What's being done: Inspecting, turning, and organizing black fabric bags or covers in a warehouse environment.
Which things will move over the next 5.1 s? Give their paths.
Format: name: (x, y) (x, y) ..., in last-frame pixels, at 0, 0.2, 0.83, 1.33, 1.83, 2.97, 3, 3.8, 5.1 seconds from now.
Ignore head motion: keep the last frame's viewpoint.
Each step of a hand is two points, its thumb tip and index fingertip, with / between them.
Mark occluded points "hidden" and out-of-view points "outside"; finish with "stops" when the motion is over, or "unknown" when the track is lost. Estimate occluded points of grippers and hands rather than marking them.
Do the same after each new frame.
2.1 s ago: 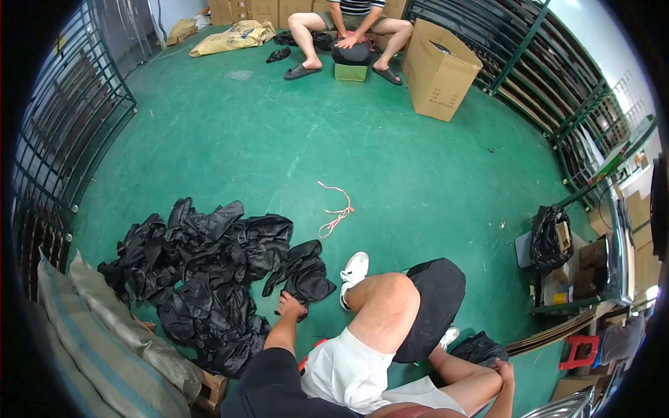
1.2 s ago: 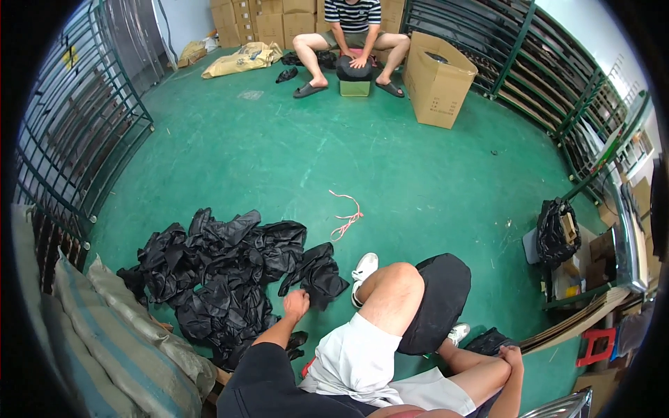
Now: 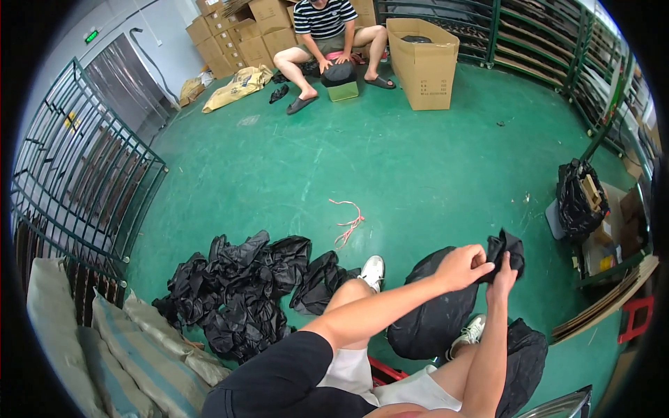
black fabric cover: (504, 254) (499, 254) (488, 250) (469, 251) (463, 234) (475, 281) (474, 280) (466, 274) (461, 264)
left hand: (491, 265)/(480, 262) (492, 241)/(493, 256) (484, 248)/(484, 245) (449, 241)/(459, 221) (483, 251)/(479, 235) (487, 242)/(475, 255) (487, 243)/(477, 258) (459, 212)/(464, 229) (439, 199)/(461, 221)
right hand: (506, 254)/(506, 251) (504, 261)/(504, 251) (511, 248)/(508, 239) (500, 263)/(505, 255) (459, 277)/(484, 255) (497, 266)/(508, 259) (496, 266)/(511, 258) (499, 271)/(486, 269) (504, 266)/(496, 264)

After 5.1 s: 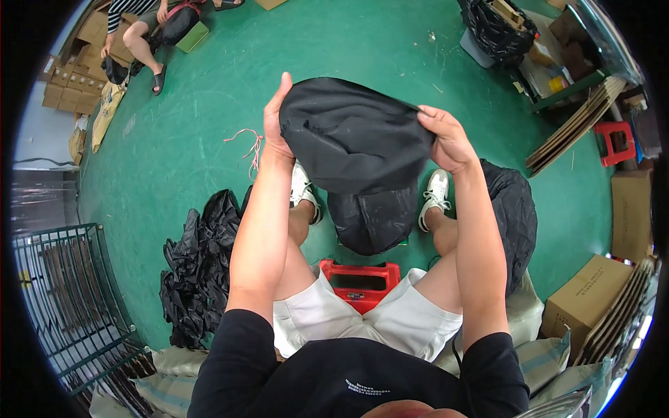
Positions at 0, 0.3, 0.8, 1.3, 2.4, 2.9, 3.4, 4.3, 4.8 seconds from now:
black fabric cover: (355, 134) (386, 133) (396, 138) (391, 137) (404, 113) (398, 112) (395, 87) (372, 171) (372, 177)
left hand: (287, 77)/(324, 85) (320, 84)/(349, 96) (346, 114)/(362, 104) (314, 80)/(338, 73) (344, 96)/(360, 89) (352, 99)/(366, 97) (353, 70)/(357, 59) (343, 184)/(341, 192) (362, 214)/(361, 221)
right hand: (418, 113)/(405, 114) (446, 101)/(430, 102) (453, 104)/(436, 103) (492, 130)/(439, 93) (479, 104)/(455, 90) (465, 102)/(446, 93) (445, 84)/(440, 74) (413, 197)/(411, 199) (398, 216)/(397, 220)

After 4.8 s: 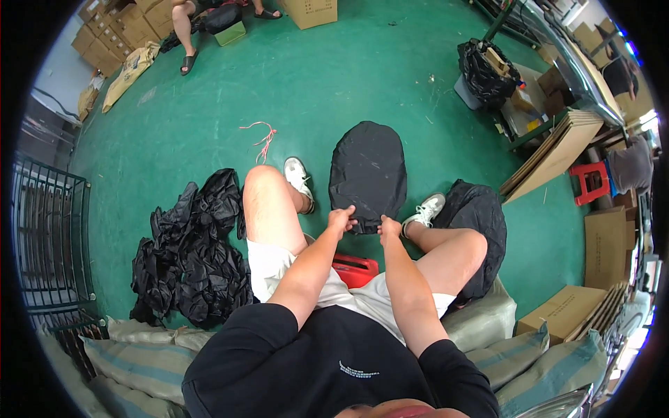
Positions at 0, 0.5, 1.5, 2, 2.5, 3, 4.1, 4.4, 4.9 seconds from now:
black fabric cover: (368, 172) (371, 153) stops
black fabric cover: (296, 128) (296, 128) (296, 128) (229, 171) (202, 156) (246, 90) (423, 194) (421, 201) (435, 219)
left hand: (353, 206)/(351, 213) (359, 238)/(360, 245) (277, 202)/(277, 207) (277, 204)/(269, 205) (248, 187)/(246, 195) (307, 111)/(297, 125) (373, 153)/(370, 151) (386, 160)/(371, 168) (391, 175)/(376, 182)
right hand: (383, 215)/(382, 219) (442, 179)/(446, 183) (462, 194)/(462, 199) (463, 203)/(463, 209) (450, 187)/(448, 191) (408, 180)/(402, 176) (449, 155)/(441, 154) (416, 154)/(414, 147) (381, 193)/(385, 191)

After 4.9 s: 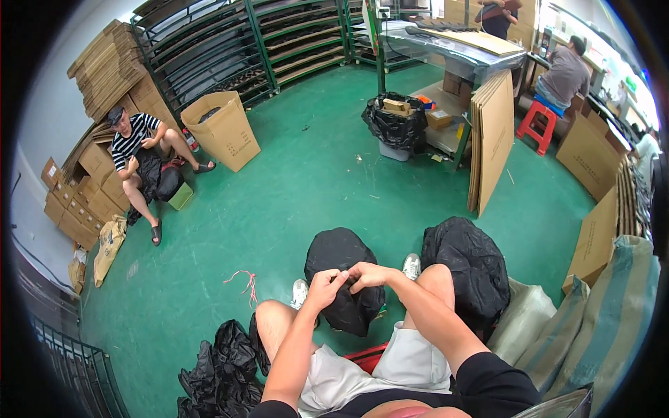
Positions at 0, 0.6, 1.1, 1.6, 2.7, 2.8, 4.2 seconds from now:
black fabric cover: (353, 301) (352, 308) (364, 261) (380, 250) (346, 256) (348, 256) (352, 265)
left hand: (347, 273)/(340, 284) (345, 266)/(342, 273) (337, 259)/(331, 258) (367, 276)/(364, 278) (315, 266)/(306, 244) (316, 266)/(307, 243) (316, 266)/(312, 262)
right hand: (351, 290)/(354, 285) (352, 294)/(346, 290) (387, 235)/(371, 236) (409, 220)/(394, 223) (400, 222)/(383, 222) (399, 226)/(385, 222) (370, 239)/(365, 235)

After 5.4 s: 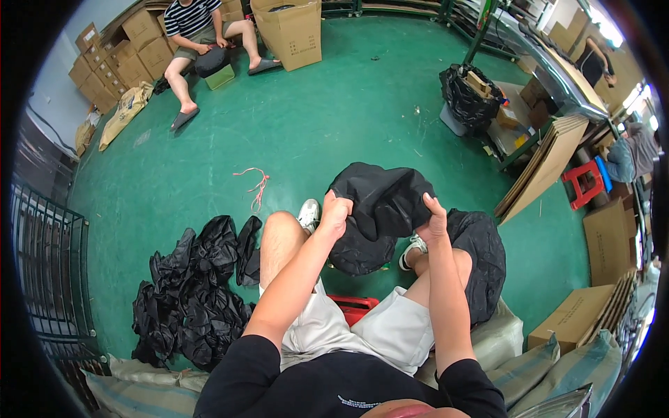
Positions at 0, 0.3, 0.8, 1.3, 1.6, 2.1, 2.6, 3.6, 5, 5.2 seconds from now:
black fabric cover: (387, 201) (389, 204) (394, 209) (384, 203) (384, 206) (391, 206) (391, 205) (391, 206) (389, 186) (388, 152)
left hand: (351, 207)/(352, 190) (359, 200)/(359, 187) (362, 200)/(363, 188) (347, 185)/(347, 177) (344, 198)/(344, 183) (348, 199)/(351, 189) (348, 200)/(351, 190) (350, 198)/(351, 190) (348, 157)/(354, 159) (349, 126)/(354, 130)
right hand: (424, 195)/(416, 186) (418, 196)/(412, 185) (419, 193)/(414, 187) (432, 186)/(424, 183) (433, 187)/(426, 184) (438, 186)/(430, 183) (439, 185)/(431, 184) (439, 185)/(431, 184) (436, 165)/(425, 165) (437, 142)/(427, 141)

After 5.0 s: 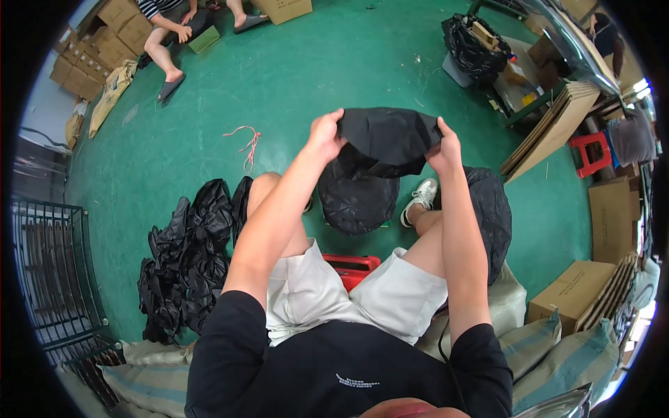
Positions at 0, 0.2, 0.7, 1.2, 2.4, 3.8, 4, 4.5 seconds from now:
black fabric cover: (387, 140) (386, 102) (361, 166) (364, 167) (359, 166) (356, 174) (358, 169) (361, 179)
left hand: (340, 108)/(348, 111) (339, 75)/(345, 79) (336, 171)/(339, 173) (351, 176)/(351, 181) (336, 181)/(330, 182) (322, 135)/(314, 133) (332, 129)/(332, 127) (334, 134)/(331, 138)
right hand: (439, 118)/(427, 117) (441, 93)/(430, 91) (400, 159)/(399, 164) (394, 172)/(400, 177) (377, 199)/(379, 209) (390, 199)/(396, 200) (368, 181)/(383, 165) unknown

